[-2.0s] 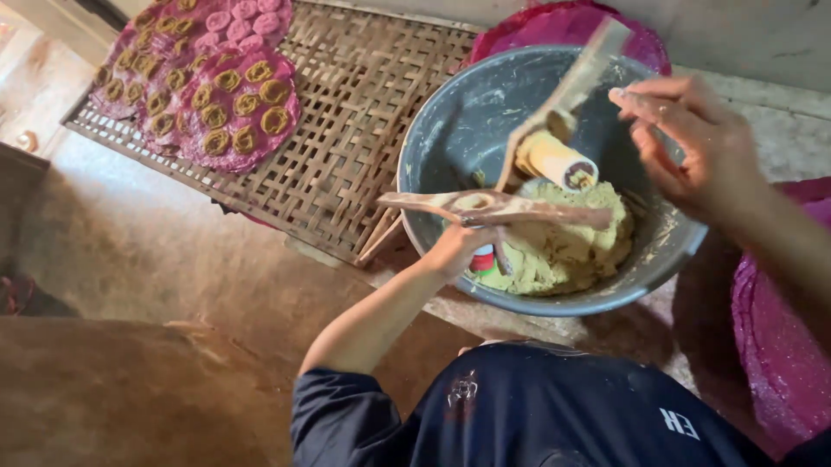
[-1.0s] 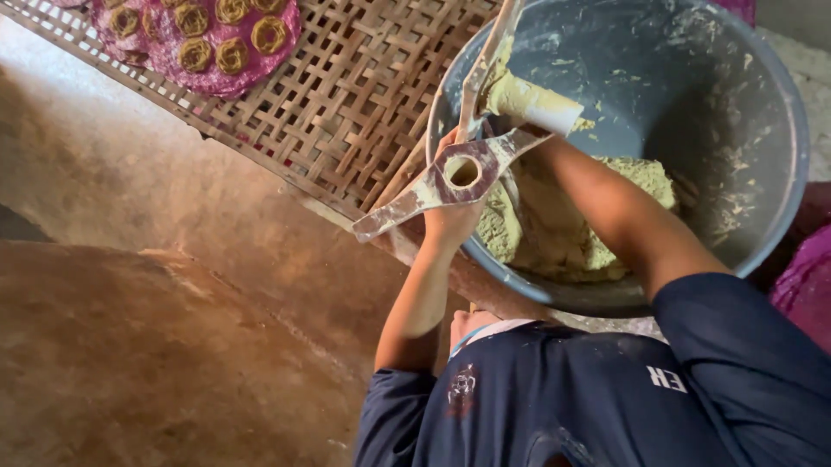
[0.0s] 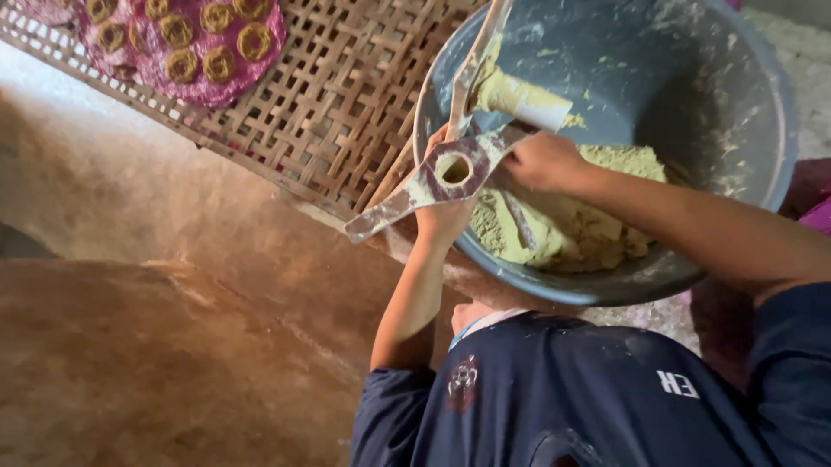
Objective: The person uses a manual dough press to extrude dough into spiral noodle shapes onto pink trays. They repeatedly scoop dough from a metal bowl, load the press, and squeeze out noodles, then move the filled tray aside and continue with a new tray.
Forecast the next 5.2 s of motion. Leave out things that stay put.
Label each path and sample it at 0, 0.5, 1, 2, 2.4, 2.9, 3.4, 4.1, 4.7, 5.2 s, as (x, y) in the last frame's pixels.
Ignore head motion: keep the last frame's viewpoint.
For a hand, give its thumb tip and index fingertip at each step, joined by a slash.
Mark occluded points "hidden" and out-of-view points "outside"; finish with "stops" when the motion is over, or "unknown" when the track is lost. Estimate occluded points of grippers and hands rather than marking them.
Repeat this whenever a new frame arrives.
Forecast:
wooden dough press: (457, 156) (460, 155) (460, 151) (529, 186) (531, 168) (477, 123) (476, 122) (497, 164) (491, 156) (472, 139)
thin wooden spatula: (517, 214) hidden hidden hidden hidden (530, 182) (536, 174) (561, 175) (551, 161) (530, 137)
left hand: (487, 163)/(460, 125) (490, 160)/(463, 121) (486, 158)/(462, 120) (552, 208)/(546, 157) (542, 187)/(534, 134) (487, 130)/(472, 96) (486, 135)/(469, 92) (516, 187)/(516, 149) (507, 170)/(503, 123) (486, 154)/(461, 109)
right hand: (506, 174)/(516, 167) (546, 171)/(552, 163) (548, 200)/(548, 202) (605, 198)/(588, 189) (605, 194)/(603, 182) (564, 212)/(547, 171) (568, 201)/(560, 170) (666, 186)/(637, 173) (645, 180)/(628, 165) (591, 178)/(579, 141)

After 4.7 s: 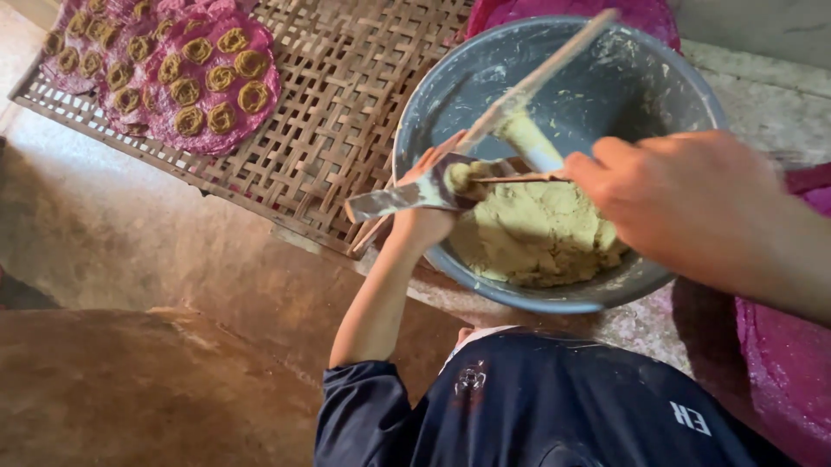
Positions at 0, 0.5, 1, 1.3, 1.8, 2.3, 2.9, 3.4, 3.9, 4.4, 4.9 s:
wooden dough press: (465, 174) (446, 158) (409, 130) (646, 218) (818, 351) outside outside outside outside outside outside
thin wooden spatula: (522, 178) (504, 158) (512, 204) (496, 177) stops
left hand: (480, 186)/(474, 144) (460, 173)/(433, 131) (442, 168)/(430, 135) (583, 273)/(600, 239) (767, 348)/(771, 308) outside (823, 201)/outside (777, 172)/(804, 170) (798, 151)/(823, 162) (780, 147)/(815, 163) (772, 252)/(771, 243)
right hand: (600, 187)/(584, 174) (556, 190)/(543, 157) (549, 220)/(530, 188) (767, 166)/(682, 105) outside outside outside outside outside outside outside

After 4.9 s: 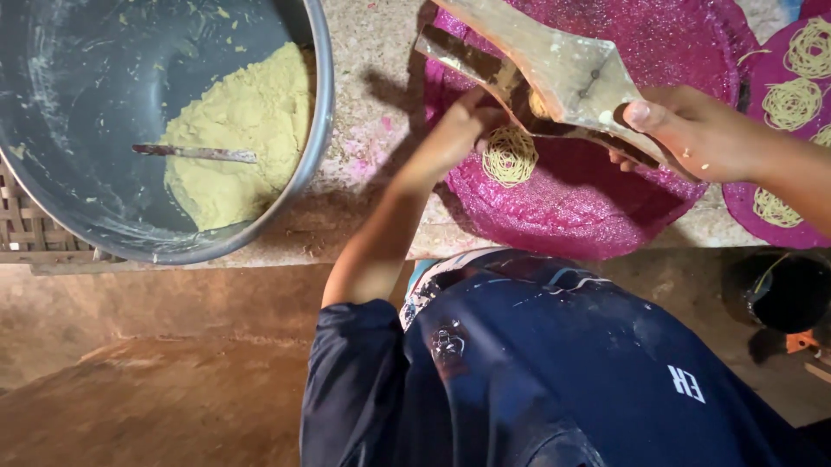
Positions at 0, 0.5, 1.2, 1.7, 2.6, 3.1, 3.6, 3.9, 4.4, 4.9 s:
wooden dough press: (556, 84) (548, 107) (517, 68) (510, 45) (512, 40) (552, 60) (552, 31) (548, 21) (559, 11) outside
left hand: (493, 108)/(499, 90) (433, 97)/(453, 51) outside outside (454, 62)/(469, 48) outside outside outside outside outside
right hand: (630, 108)/(614, 142) (638, 128)/(602, 171) (577, 82)/(587, 129) (580, 67)/(590, 116) (579, 57)/(576, 81) (627, 69)/(605, 117) (616, 46)/(619, 93) (614, 37)/(611, 80) (627, 26)/(624, 73) (649, 15)/(645, 51)

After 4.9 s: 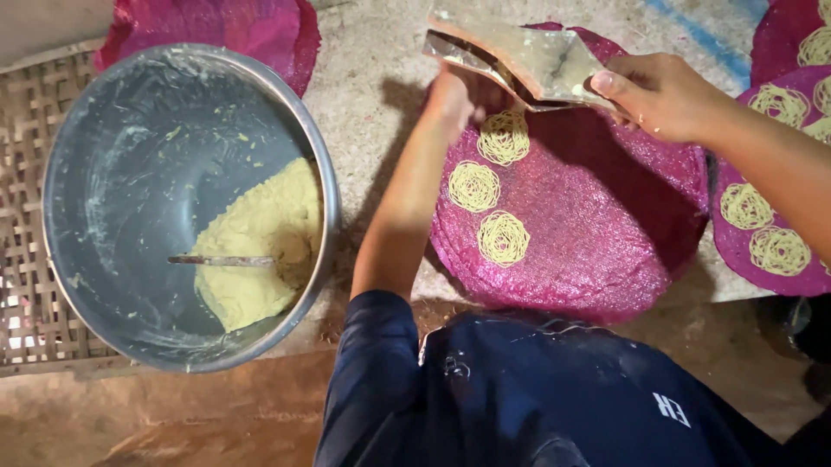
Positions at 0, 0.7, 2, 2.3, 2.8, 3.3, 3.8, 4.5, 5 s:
wooden dough press: (532, 67) (565, 91) (560, 73) (588, 48) (595, 31) (587, 67) (476, 455) (79, 311) (29, 325)
thin wooden spatula: (221, 261) (221, 261) (221, 261) (221, 261) (221, 261) (221, 261) (221, 261) (186, 251) (161, 244)
left hand: (453, 58)/(471, 49) (487, 35)/(498, 18) outside/(474, 20) outside (518, 62)/(528, 59) (570, 123)/(576, 59) (485, 463)/(500, 394) (94, 371)/(119, 340) (64, 324)/(11, 314)
right hand: (596, 79)/(604, 105) (637, 93)/(636, 147) (614, 78)/(621, 108) (642, 61)/(649, 75) (649, 61)/(653, 85) (673, 138)/(682, 89) (563, 413)/(561, 355) (72, 260)/(11, 247) (190, 241)/(196, 233)

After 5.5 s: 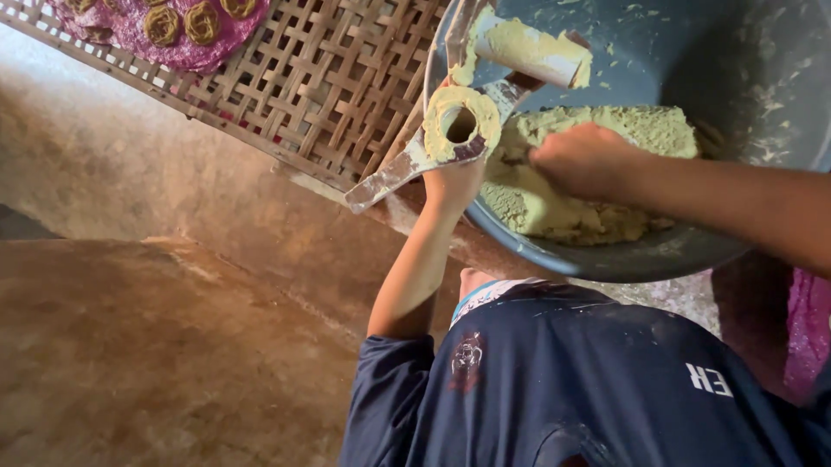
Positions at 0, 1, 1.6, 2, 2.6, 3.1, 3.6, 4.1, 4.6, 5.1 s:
wooden dough press: (464, 114) (494, 135) (477, 106) (473, 77) (511, 105) (507, 122) (510, 128) (511, 131) (473, 86) (457, 58)
thin wooden spatula: (515, 158) (584, 132) (551, 95) (579, 109) (612, 111) hidden hidden hidden (526, 131) (533, 143)
left hand: (488, 128)/(465, 89) (513, 161)/(506, 119) (492, 118)/(473, 66) (489, 100)/(478, 55) (510, 118)/(503, 62) (532, 141)/(518, 85) (539, 150)/(531, 84) (531, 149)/(533, 86) (479, 105)/(458, 40) (445, 71)/(419, 19)
right hand: (552, 171)/(562, 173) (681, 146)/(673, 135) (615, 142)/(598, 104) (598, 151)/(589, 120) (645, 122)/(639, 115) (558, 133)/(569, 125) (581, 161)/(579, 143) (577, 160)/(577, 142) (555, 163)/(535, 118) (563, 166)/(553, 134)

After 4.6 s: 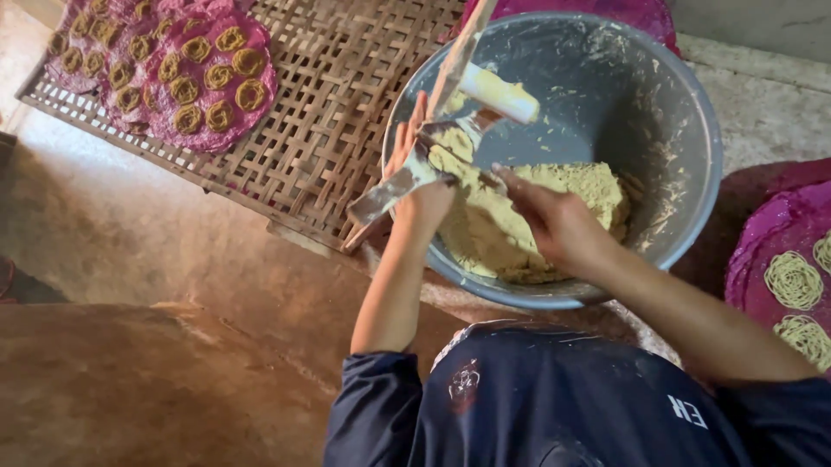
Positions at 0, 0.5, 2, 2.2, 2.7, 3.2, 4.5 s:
wooden dough press: (444, 143) (432, 121) outside outside outside outside (815, 272)
thin wooden spatula: (491, 180) (501, 192) (788, 283) stops
round pink mesh tray: (786, 285) (786, 285) (786, 285) (786, 285) (762, 313) outside outside
left hand: (451, 159)/(430, 106) (421, 131)/(398, 90) (817, 339)/outside (752, 337)/(715, 274) (654, 270)/(661, 239) (785, 208)/outside (719, 165)/(755, 170)
right hand: (518, 207)/(497, 169) (529, 211)/(518, 184) outside outside outside outside outside

